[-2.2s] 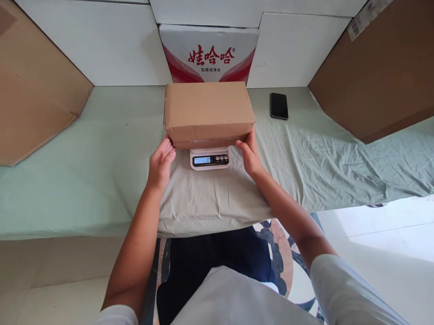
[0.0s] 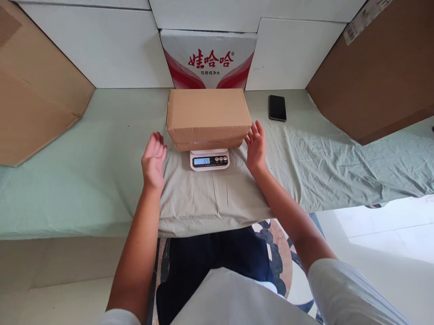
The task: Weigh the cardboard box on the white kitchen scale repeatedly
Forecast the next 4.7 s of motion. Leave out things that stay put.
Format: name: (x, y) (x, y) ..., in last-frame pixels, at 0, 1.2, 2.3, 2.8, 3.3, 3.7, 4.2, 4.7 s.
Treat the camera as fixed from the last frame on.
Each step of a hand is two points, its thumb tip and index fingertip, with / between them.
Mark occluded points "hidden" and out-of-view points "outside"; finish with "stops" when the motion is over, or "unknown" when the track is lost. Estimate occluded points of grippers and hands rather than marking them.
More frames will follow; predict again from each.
small brown cardboard box: (209, 119) (209, 119) (209, 119) (208, 117) (205, 83) (202, 93) (204, 97) (205, 98)
left hand: (161, 151)/(158, 129) (162, 152)/(159, 129) (144, 149)/(170, 129) (155, 150)/(177, 132) (149, 105)/(171, 101) (156, 102)/(181, 102) (166, 104)/(178, 100) (166, 103)/(177, 100)
right hand: (256, 131)/(254, 120) (253, 131)/(250, 121) (244, 135)/(240, 122) (237, 137)/(236, 125) (232, 104)/(235, 90) (224, 105)/(224, 95) (223, 105)/(227, 99) (225, 107)/(230, 98)

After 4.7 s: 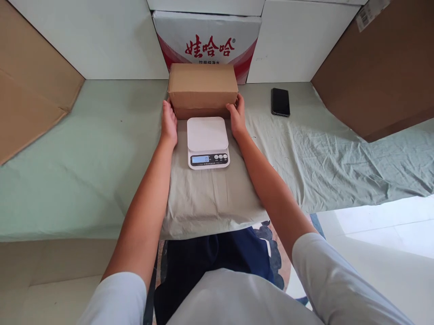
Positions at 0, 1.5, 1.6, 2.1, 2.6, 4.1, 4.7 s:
small brown cardboard box: (203, 91) (204, 91) (204, 92) (202, 85) (201, 78) (208, 114) (208, 114)
left hand: (161, 97)/(174, 94) (160, 97)/(174, 96) (162, 97)/(175, 96) (158, 96)/(171, 95) (149, 104)/(166, 95) (157, 151)/(170, 128) (155, 151)/(170, 130)
right hand: (225, 101)/(230, 92) (224, 104)/(225, 96) (224, 104)/(226, 96) (224, 99)/(228, 89) (231, 100)/(235, 81) (237, 141)/(240, 119) (237, 141)/(241, 119)

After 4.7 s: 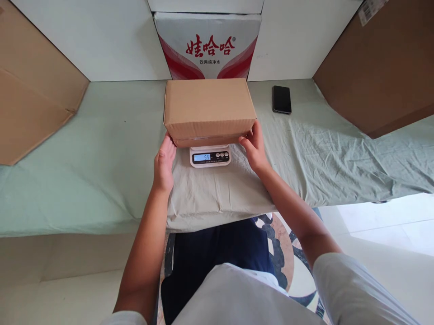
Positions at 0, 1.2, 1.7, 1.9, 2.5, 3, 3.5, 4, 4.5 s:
left hand: (158, 149)/(173, 129) (154, 150)/(164, 127) (153, 150)/(163, 128) (153, 150)/(162, 128) (154, 151)/(164, 129) (154, 150)/(163, 129) (153, 151)/(164, 128) (156, 154)/(167, 128) (158, 148)/(170, 123)
right hand: (239, 139)/(242, 117) (255, 128)/(256, 115) (257, 125)/(256, 117) (256, 126)/(255, 117) (255, 126)/(254, 118) (255, 126)/(253, 118) (254, 126)/(253, 118) (252, 126)/(250, 117) (246, 132)/(246, 118)

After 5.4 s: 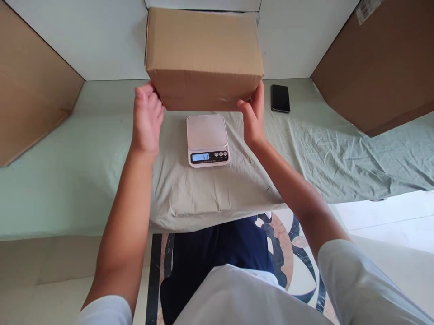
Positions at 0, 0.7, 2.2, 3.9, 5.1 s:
small brown cardboard box: (204, 61) (202, 90) (203, 90) (201, 89) (208, 106)
left hand: (119, 81)/(163, 80) (159, 100)/(170, 92) (150, 99)/(161, 92) (168, 95)/(178, 97) (180, 153)/(173, 123)
right hand: (237, 97)/(247, 73) (226, 101)/(229, 88) (230, 98)/(237, 87) (222, 104)/(223, 91) (236, 139)/(245, 109)

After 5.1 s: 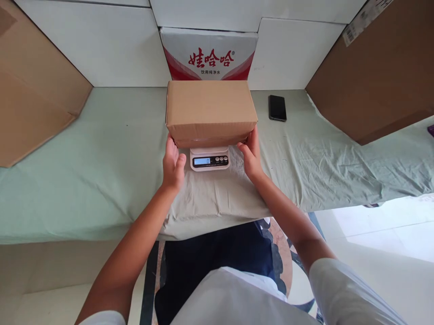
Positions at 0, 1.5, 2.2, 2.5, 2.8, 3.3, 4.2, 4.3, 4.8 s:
left hand: (184, 157)/(178, 129) (177, 152)/(171, 128) (170, 151)/(165, 129) (167, 151)/(164, 130) unknown
right hand: (237, 144)/(245, 117) (248, 141)/(257, 120) (252, 139)/(256, 123) (253, 138)/(254, 123) (252, 138)/(253, 124) (250, 137)/(251, 125) (248, 139)/(248, 124) (247, 140)/(246, 124) (243, 130)/(246, 114)

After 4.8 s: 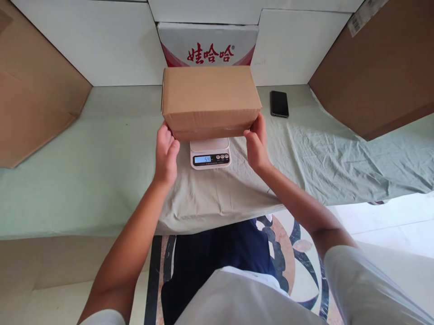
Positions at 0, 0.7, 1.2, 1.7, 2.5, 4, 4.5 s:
small brown cardboard box: (211, 103) (205, 90) (205, 94) (206, 94) (206, 94) (207, 102) (209, 114)
left hand: (177, 141)/(176, 115) (174, 98)/(181, 99) (177, 103)/(182, 101) (156, 102)/(165, 98) unknown
right hand: (244, 128)/(247, 111) (228, 100)/(232, 91) (228, 100)/(232, 95) (241, 97)/(243, 94) (235, 101)/(235, 92) (246, 138)/(244, 102) (245, 145)/(247, 112)

